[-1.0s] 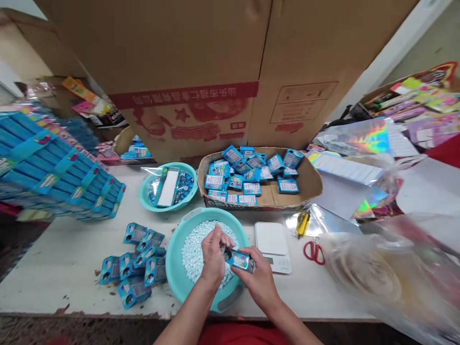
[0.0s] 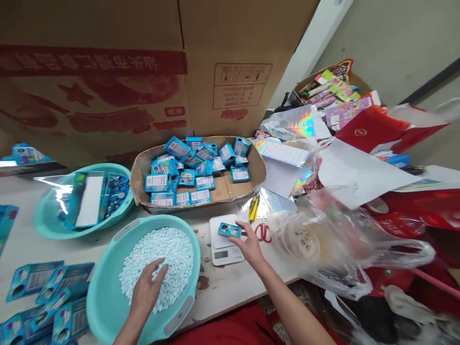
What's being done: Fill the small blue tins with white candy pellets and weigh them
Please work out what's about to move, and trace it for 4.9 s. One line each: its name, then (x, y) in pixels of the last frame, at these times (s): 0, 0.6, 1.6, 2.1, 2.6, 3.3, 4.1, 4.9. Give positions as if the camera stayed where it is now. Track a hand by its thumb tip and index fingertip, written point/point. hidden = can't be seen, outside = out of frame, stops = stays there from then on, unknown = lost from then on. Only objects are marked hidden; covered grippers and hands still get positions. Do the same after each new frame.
left hand: (165, 265)/(165, 261) (180, 286)/(179, 289) (215, 233)/(222, 234) (224, 224)/(231, 225) (181, 280)/(185, 275) (190, 254)/(184, 258) (223, 222)/(225, 221) (237, 234)/(233, 230)
right hand: (232, 235)/(236, 224) (252, 267)/(253, 264) (253, 268)/(254, 265) (260, 265)/(259, 263) (258, 271)/(259, 269) (261, 279)/(260, 276) (268, 274)/(266, 272) (264, 276)/(264, 273)

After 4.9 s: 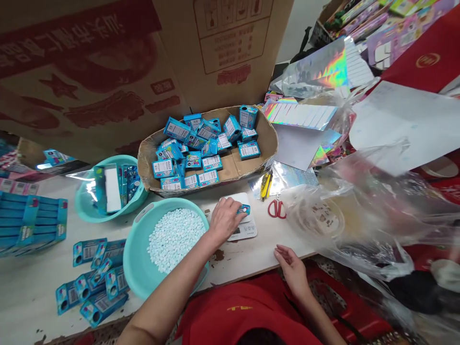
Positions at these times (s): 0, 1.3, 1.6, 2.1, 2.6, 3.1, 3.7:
small blue candy tin: (241, 209) (238, 211) (240, 211) (204, 252) (120, 324) (64, 315) (73, 306)
left hand: (243, 213)/(239, 209) (175, 255)/(178, 240) (165, 287)/(169, 272) (166, 307)/(162, 289) (114, 344)/(102, 339) (57, 335)/(47, 326) outside/(55, 343)
right hand: (274, 250)/(276, 247) (258, 244)/(264, 233) (233, 223)/(241, 205) (196, 267)/(198, 246) (172, 297)/(170, 263) (86, 284)/(101, 262) (83, 283)/(102, 263)

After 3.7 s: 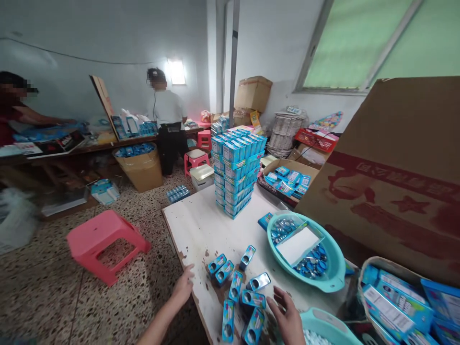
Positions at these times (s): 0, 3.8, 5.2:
small blue candy tin: (217, 264) (217, 264) (215, 242)
bunch of small blue tins: (243, 295) hidden (231, 259)
left hand: (192, 283)/(197, 266) (257, 224)/(264, 212) (218, 241)/(215, 235)

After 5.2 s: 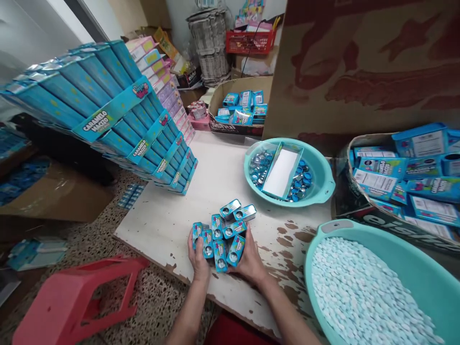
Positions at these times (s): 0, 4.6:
bunch of small blue tins: (225, 236) (201, 217)
teal basin of white candy pellets: (385, 292) (283, 271)
left hand: (198, 237)/(192, 229) (241, 307)/(238, 299)

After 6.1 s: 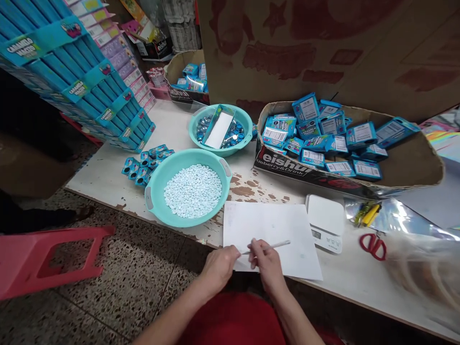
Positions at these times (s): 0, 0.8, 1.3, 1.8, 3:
white sheet of paper with notes: (270, 239) (267, 232) (267, 227) (267, 229) (268, 231)
slim white pen: (270, 246) (253, 218) stops
left hand: (234, 251)/(236, 261) (225, 228)/(226, 228) stops
right hand: (256, 237)/(253, 248) (241, 206)/(242, 210) stops

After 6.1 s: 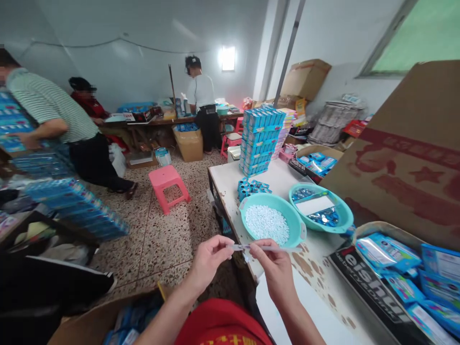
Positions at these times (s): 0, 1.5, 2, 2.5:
white sheet of paper with notes: (305, 311) (303, 305) outside hidden
slim white pen: (260, 248) outside outside hidden
left hand: (233, 248)/(234, 246) (272, 280)/(266, 280) unknown
right hand: (251, 244)/(252, 248) outside outside unknown

